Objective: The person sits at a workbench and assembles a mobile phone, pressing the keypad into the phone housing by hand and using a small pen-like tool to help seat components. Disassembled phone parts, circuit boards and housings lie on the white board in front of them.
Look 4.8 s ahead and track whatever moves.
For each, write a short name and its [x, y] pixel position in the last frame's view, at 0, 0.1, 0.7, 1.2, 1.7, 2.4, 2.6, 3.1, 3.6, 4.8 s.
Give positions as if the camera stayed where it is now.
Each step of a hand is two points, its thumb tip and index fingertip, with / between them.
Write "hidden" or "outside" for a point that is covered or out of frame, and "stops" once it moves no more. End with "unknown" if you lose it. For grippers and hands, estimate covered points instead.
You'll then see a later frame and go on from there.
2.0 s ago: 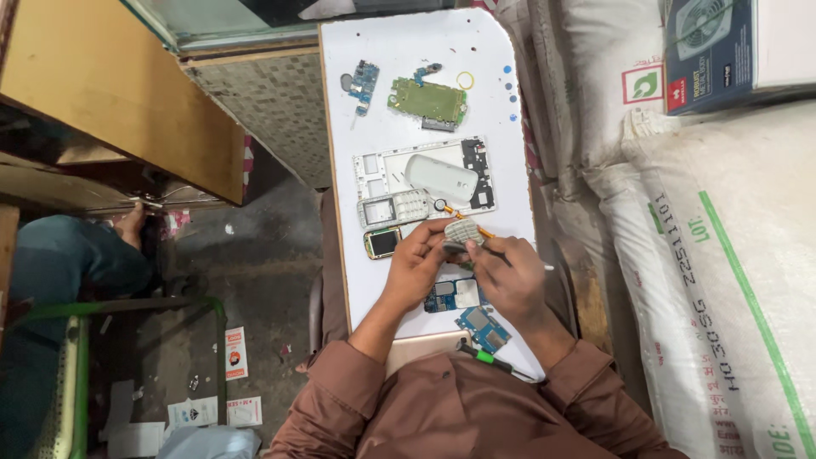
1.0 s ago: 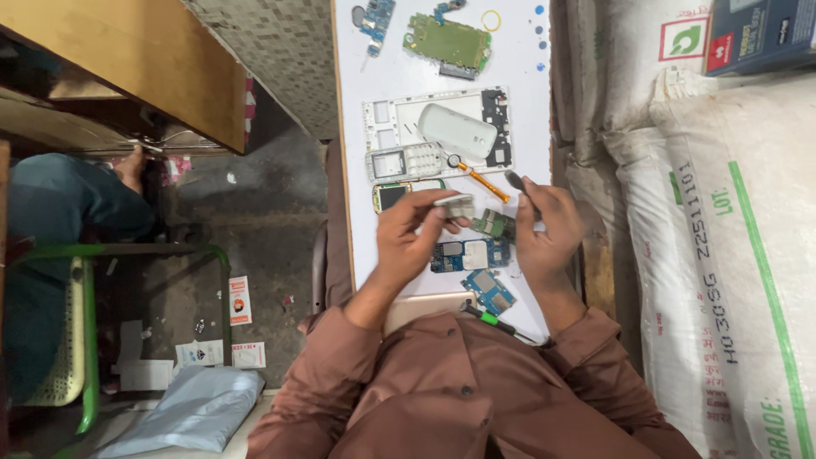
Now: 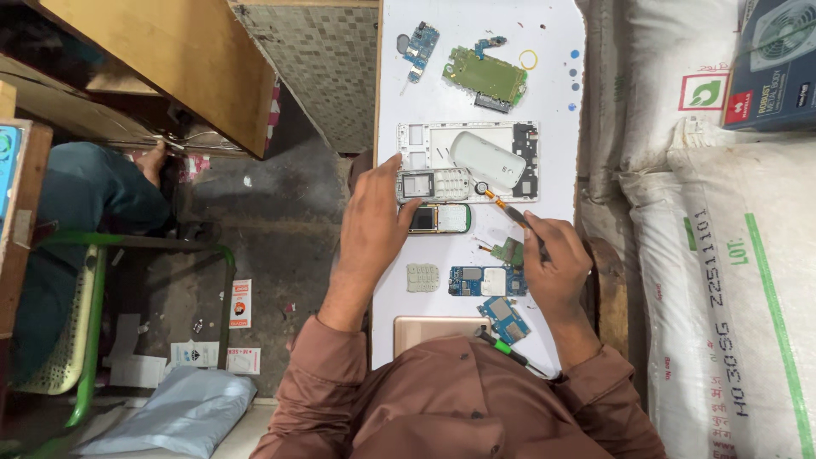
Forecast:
white phone front housing with key holes: [432, 185] [432, 184] [468, 175] [497, 224] [492, 207] [502, 208] [503, 207] [503, 206] [505, 205] [498, 209]
small black brush with white-tipped handle: [530, 231] [530, 231] [536, 249] [540, 244] [534, 224] [562, 206] [559, 205] [558, 208] [556, 206] [544, 238]
left hand: [416, 201]/[396, 156] [413, 199]/[397, 157] [440, 194]/[447, 180] [468, 235]/[483, 212] [488, 199]/[493, 188] [491, 196]/[514, 180] [492, 194]/[514, 181] [493, 191]/[515, 183] [495, 196]/[516, 181] [474, 209]/[494, 195]
right hand: [528, 229]/[528, 213] [526, 230]/[527, 214] [516, 241]/[511, 236] [521, 243]/[511, 224] [527, 221]/[514, 206] [544, 206]/[545, 191] [544, 208]/[544, 192] [550, 209]/[548, 199] [540, 207]/[540, 198] [527, 234]/[526, 231]

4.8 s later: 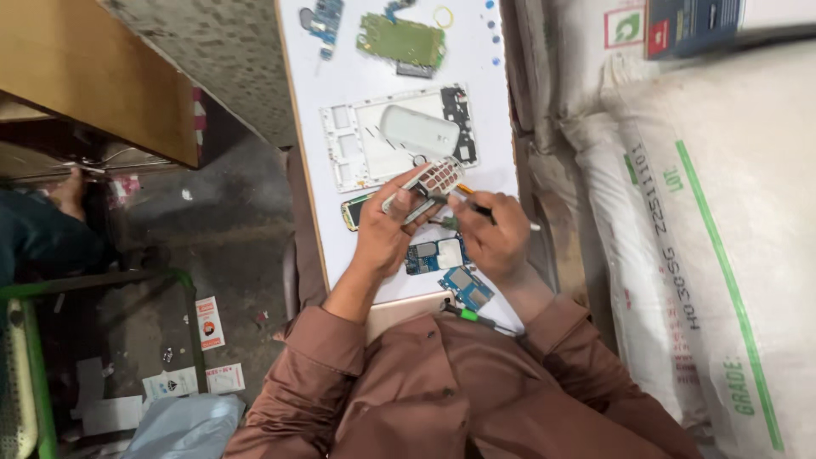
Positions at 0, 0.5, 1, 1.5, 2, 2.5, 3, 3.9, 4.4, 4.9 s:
white phone front housing with key holes: [425, 190] [429, 189] [431, 187] [441, 193] [442, 191] [434, 185] [431, 183] [422, 179] [424, 181] [435, 192]
small black brush with white-tipped handle: [485, 210] [489, 209] [496, 202] [492, 202] [510, 178] [494, 202] [502, 188] [483, 199] [491, 190] [497, 187]
left hand: [404, 192]/[427, 172] [405, 190]/[428, 168] [408, 188]/[432, 168] [420, 187]/[446, 169] [420, 185]/[449, 166] [409, 189]/[434, 163] [403, 181]/[433, 162] [405, 184]/[425, 160] [401, 175]/[424, 157] [416, 183]/[440, 169]
right hand: [467, 209]/[464, 206] [469, 207]/[460, 192] [480, 197]/[465, 182] [481, 201]/[462, 187] [502, 182]/[496, 171] [476, 204]/[458, 189] [484, 193]/[473, 174] [464, 199]/[454, 183] [478, 193]/[464, 173] [486, 189]/[471, 167]

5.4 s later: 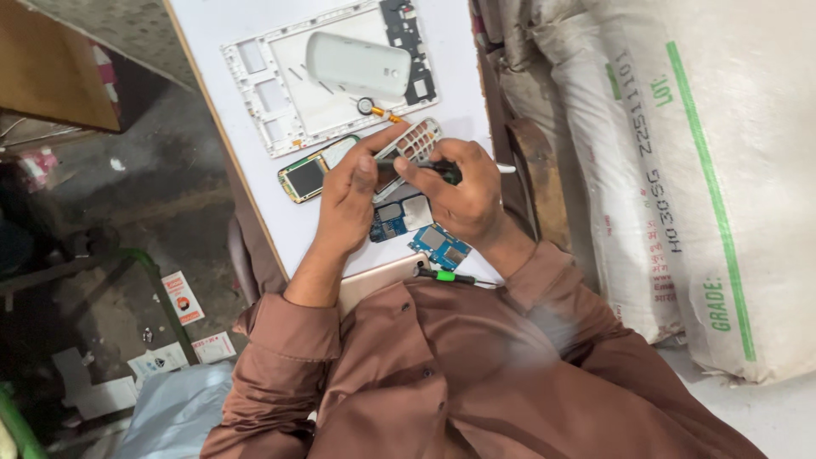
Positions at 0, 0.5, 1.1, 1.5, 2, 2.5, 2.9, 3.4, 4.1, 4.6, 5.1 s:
white phone front housing with key holes: [403, 154] [406, 152] [396, 154] [390, 144] [377, 142] [405, 153] [386, 136] [396, 131] [397, 130] [386, 86] [380, 94]
small black brush with white-tipped handle: [446, 167] [460, 156] [477, 138] [476, 136] [467, 141] [474, 134] [463, 150] [445, 170] [436, 168] [449, 110] [433, 130]
left hand: [366, 158]/[400, 130] [366, 156]/[399, 124] [365, 159]/[390, 125] [360, 152]/[382, 117] [343, 151]/[369, 111] [373, 151]/[398, 125] [350, 147]/[373, 112] [342, 142]/[380, 104] [340, 141]/[378, 91] [367, 101]/[378, 56] [353, 103]/[389, 63]
right hand: [424, 172]/[401, 162] [445, 157]/[417, 136] [462, 142]/[437, 118] [462, 140]/[435, 112] [450, 145]/[427, 121] [460, 138]/[441, 118] [443, 155]/[419, 143] [413, 174]/[403, 171] [426, 178]/[394, 173] [432, 112]/[410, 95] [410, 140]/[392, 130]

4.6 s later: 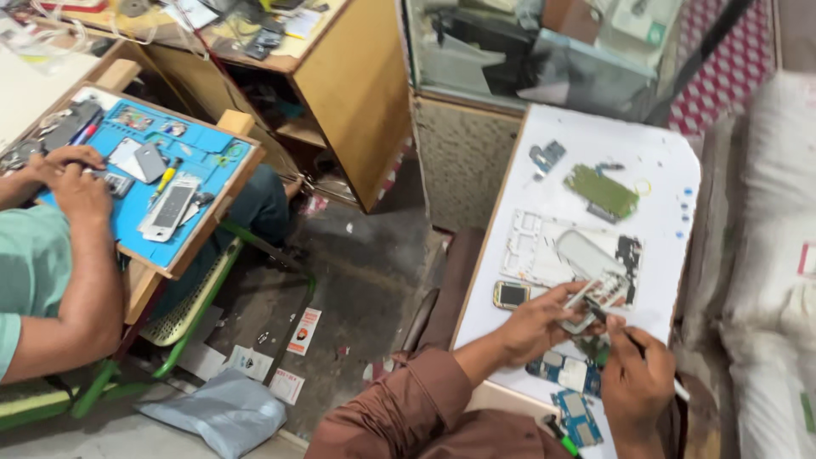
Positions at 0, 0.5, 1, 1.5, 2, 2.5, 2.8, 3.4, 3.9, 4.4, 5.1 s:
white phone front housing with key holes: [593, 302] [592, 304] [603, 320] [608, 325] [599, 314] [592, 304] [609, 323] [610, 320] [608, 323] [606, 324] [600, 316]
small black brush with white-tipped handle: [636, 347] [616, 352] [638, 356] [639, 356] [635, 355] [640, 351] [642, 360] [640, 352] [638, 352] stops
left hand: [576, 302]/[596, 283] [573, 297]/[606, 291] [591, 316]/[621, 295] [593, 336]/[620, 297] [588, 323]/[611, 288] [576, 308]/[601, 274] [597, 328]/[623, 300] [596, 324]/[624, 305] [596, 324]/[621, 307] [592, 323]/[615, 305] [587, 317]/[614, 296]
right hand: [618, 340]/[610, 318] [589, 348]/[583, 331] [622, 342]/[624, 324] [616, 350]/[615, 331] [613, 349]/[611, 331] [617, 348]/[616, 327] [620, 353]/[618, 333] [616, 348]/[616, 327] [617, 348]/[618, 326] [614, 348]/[615, 325] [607, 345]/[607, 323]

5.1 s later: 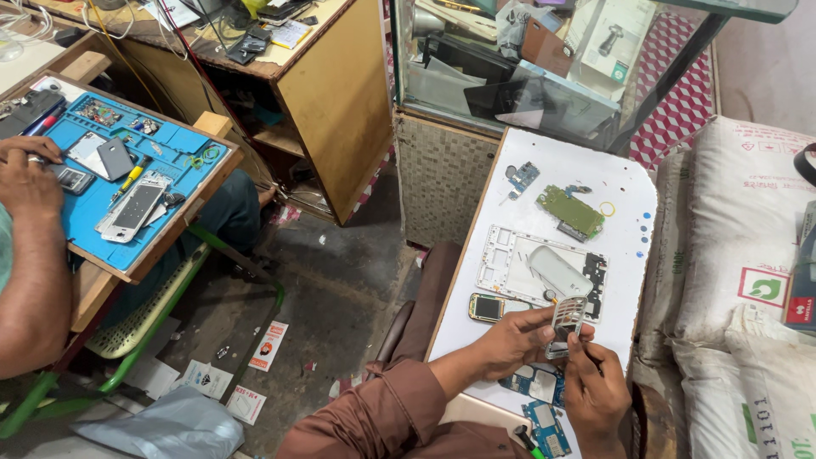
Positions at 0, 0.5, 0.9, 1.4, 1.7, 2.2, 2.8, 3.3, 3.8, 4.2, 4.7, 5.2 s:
white phone front housing with key holes: [566, 328] [553, 307] [560, 319] [568, 332] [555, 342] [562, 339] [549, 313] [539, 307] [541, 306] [547, 325] [542, 317] [542, 316]
small black brush with white-tipped handle: [594, 363] [582, 358] [591, 365] [598, 371] [604, 383] [603, 379] [573, 377] [608, 377] [593, 374] [593, 379] stops
left hand: [554, 328]/[579, 310] [538, 309]/[563, 291] [544, 318]/[573, 304] [551, 327]/[575, 318] [541, 341]/[559, 331] [541, 343]/[561, 333] [533, 320]/[557, 315] [525, 312]/[548, 311] [531, 319]/[542, 319] [545, 354]/[553, 320] [533, 338]/[547, 317] [532, 335]/[547, 317]
right hand: [571, 357]/[572, 335] [562, 358]/[558, 334] [573, 360]/[569, 341] [580, 360]/[573, 341] [588, 373]/[585, 354] [584, 372]/[584, 350] [550, 375]/[545, 350] [587, 364]/[589, 344] [572, 367]/[572, 343] [575, 373]/[574, 354] [582, 372]/[584, 351] [575, 372]/[576, 354]

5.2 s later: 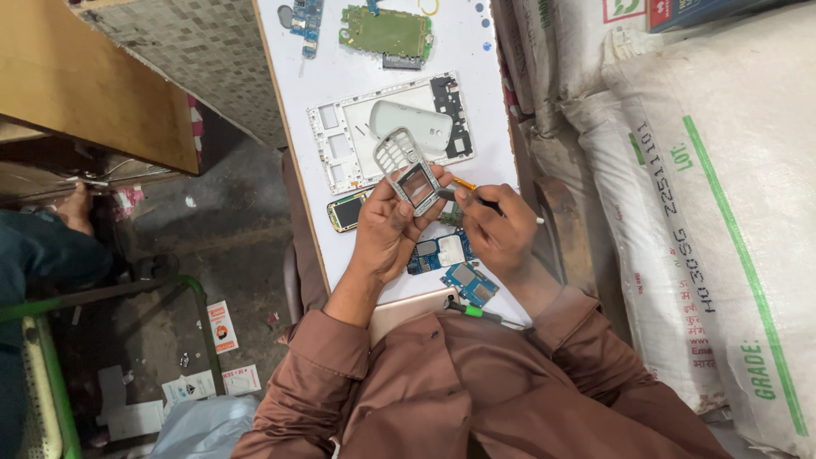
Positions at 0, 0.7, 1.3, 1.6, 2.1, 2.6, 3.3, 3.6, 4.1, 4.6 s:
white phone front housing with key holes: [409, 172] [407, 173] [420, 141] [419, 140] [426, 136] [435, 140] [444, 141] [447, 139] [449, 124] [447, 118]
small black brush with white-tipped handle: [490, 205] [483, 218] [483, 187] [491, 177] [504, 150] [494, 146] [505, 168] [505, 162] [491, 142] [494, 139]
left hand: [407, 201]/[418, 166] [403, 208]/[420, 173] [423, 171]/[429, 135] [422, 167]/[429, 135] [422, 160]/[434, 138] [415, 159]/[436, 150] [422, 160]/[443, 152] [426, 160]/[444, 151] [422, 143]/[445, 141] [422, 135]/[449, 136]
right hand: [468, 206]/[458, 192] [458, 220]/[450, 211] [457, 187]/[456, 179] [467, 170]/[466, 166] [493, 156]/[486, 136] [491, 158]/[483, 137] [480, 168]/[466, 149] [475, 166]/[464, 152] [469, 167]/[465, 154] [464, 176]/[463, 162]

